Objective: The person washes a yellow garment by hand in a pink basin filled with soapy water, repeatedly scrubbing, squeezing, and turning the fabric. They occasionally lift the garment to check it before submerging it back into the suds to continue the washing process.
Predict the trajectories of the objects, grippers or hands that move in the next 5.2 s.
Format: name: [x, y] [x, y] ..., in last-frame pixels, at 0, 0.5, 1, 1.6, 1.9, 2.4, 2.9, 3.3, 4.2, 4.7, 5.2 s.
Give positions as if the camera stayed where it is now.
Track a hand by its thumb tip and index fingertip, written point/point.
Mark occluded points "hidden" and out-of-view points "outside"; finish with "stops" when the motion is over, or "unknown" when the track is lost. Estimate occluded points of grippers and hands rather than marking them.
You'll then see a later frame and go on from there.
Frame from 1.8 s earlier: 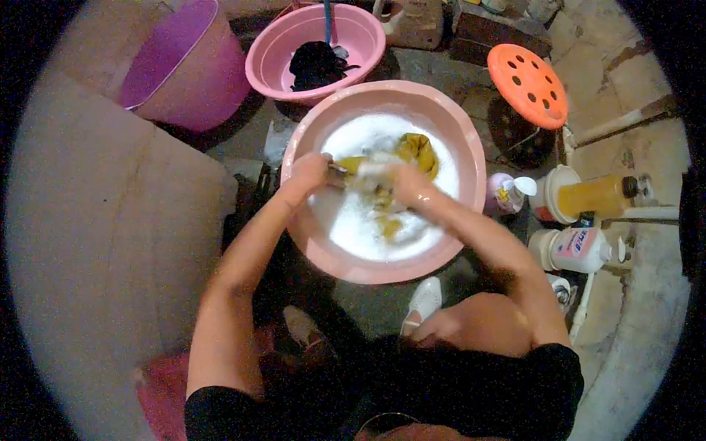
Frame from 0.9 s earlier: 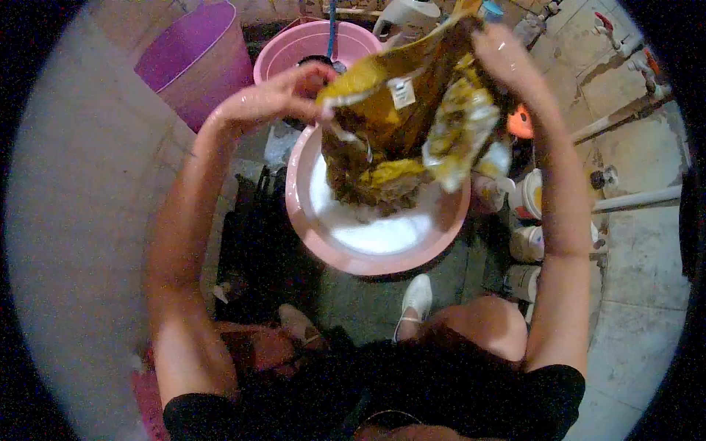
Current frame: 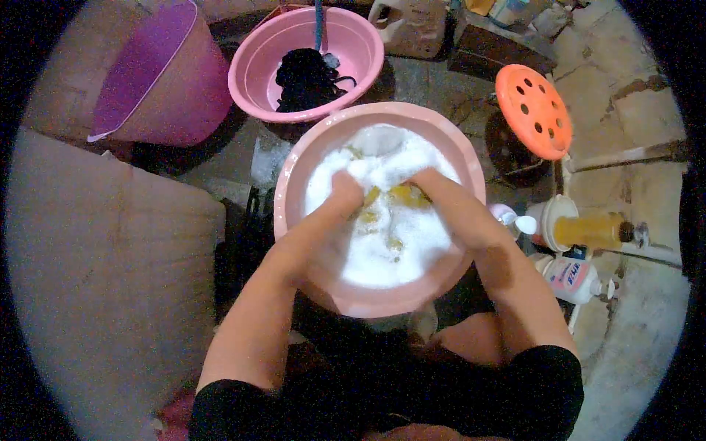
yellow garment: [386, 201] [378, 177] [379, 181] [401, 188] [402, 193] [403, 186] [393, 188] [377, 198] [375, 210] [364, 217] [450, 245]
left hand: [361, 184]/[358, 175] [328, 158]/[325, 150] [289, 142]/[289, 133] [337, 181]/[347, 156] [338, 155]/[340, 141] [345, 176]/[353, 151] [320, 188]/[331, 160] [314, 176]/[318, 165] [352, 200]/[372, 185] [331, 231]/[328, 189] [196, 111]/[193, 37]
right hand: [385, 192]/[383, 169] [414, 165]/[410, 133] [461, 151]/[449, 124] [455, 186]/[442, 157] [455, 184]/[444, 154] [450, 177]/[440, 150] [462, 170]/[453, 142] [429, 179]/[425, 152] [407, 203]/[396, 156] [387, 233]/[398, 214] [618, 220]/[674, 193]

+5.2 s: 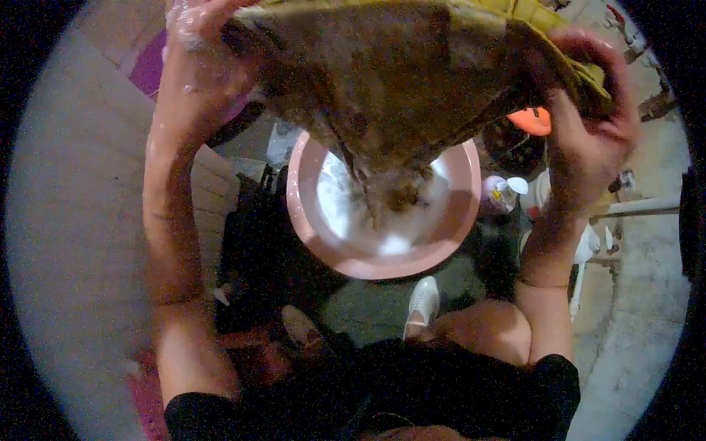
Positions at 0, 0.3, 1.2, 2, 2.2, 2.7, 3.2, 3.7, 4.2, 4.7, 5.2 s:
yellow garment: [403, 88] [376, 163] [379, 167] [372, 168] [374, 168] [385, 175] [386, 179] [381, 171] [381, 175] [380, 187] [378, 185]
left hand: [257, 38]/outside [358, 152]/[350, 122] [347, 156]/[349, 149] [354, 154]/[379, 157] [355, 163]/[370, 159] [398, 188]/[391, 188] [332, 161]/[382, 159] [359, 156]/[378, 154] [380, 163]/[384, 166] [438, 231]/[429, 226] [353, 151]/[384, 151]
right hand: [522, 60]/[551, 23] [415, 144]/[407, 123] [387, 156]/[381, 143] [370, 200]/[361, 171] [377, 205]/[370, 181] [385, 178]/[393, 153] [381, 214]/[370, 200] [372, 199]/[380, 194] [418, 153]/[402, 161] [399, 198]/[394, 167] [359, 209]/[357, 203]

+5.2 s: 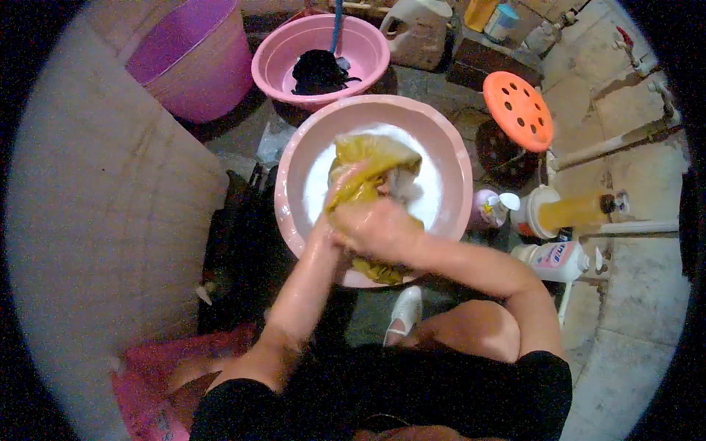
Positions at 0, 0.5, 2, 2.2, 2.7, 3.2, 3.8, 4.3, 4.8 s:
yellow garment: [373, 193] [378, 205] [390, 227] [400, 207] [385, 202] [395, 200] [385, 204] [379, 213] [380, 205]
left hand: [349, 157]/[380, 159] [364, 160]/[377, 158] [361, 166]/[376, 164] [363, 158]/[379, 157] [323, 143]/[354, 144] [386, 157]/[388, 142] [352, 150]/[345, 156] [338, 149]/[349, 149] [330, 148]/[349, 150]
right hand: [353, 217]/[350, 211] [377, 170]/[379, 174] [364, 175]/[368, 175] [404, 144]/[399, 161] [393, 158]/[387, 138] [409, 130]/[404, 127] [376, 137]/[382, 135] [356, 145]/[360, 133] [332, 172]/[337, 168]

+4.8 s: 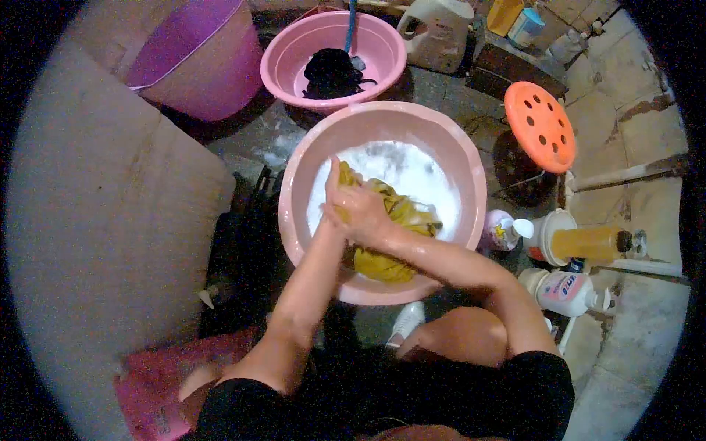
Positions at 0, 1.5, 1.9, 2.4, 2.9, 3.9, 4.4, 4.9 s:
yellow garment: [386, 226] [387, 235] [384, 214] [393, 213] [392, 233] [369, 159] [358, 217] [366, 211]
left hand: [336, 162]/[356, 164] [369, 187]/[365, 169] [342, 141]/[348, 144] [331, 160]/[352, 163] [351, 165]/[370, 170] [332, 164]/[323, 120] [377, 201]/[379, 182] [383, 170]/[377, 169]
right hand: [336, 191]/[342, 186] [384, 186]/[381, 176] [356, 157]/[363, 154] [336, 185]/[340, 183] [373, 156]/[379, 158] [440, 120]/[447, 108] [381, 182]/[393, 173] [413, 145]/[417, 146]

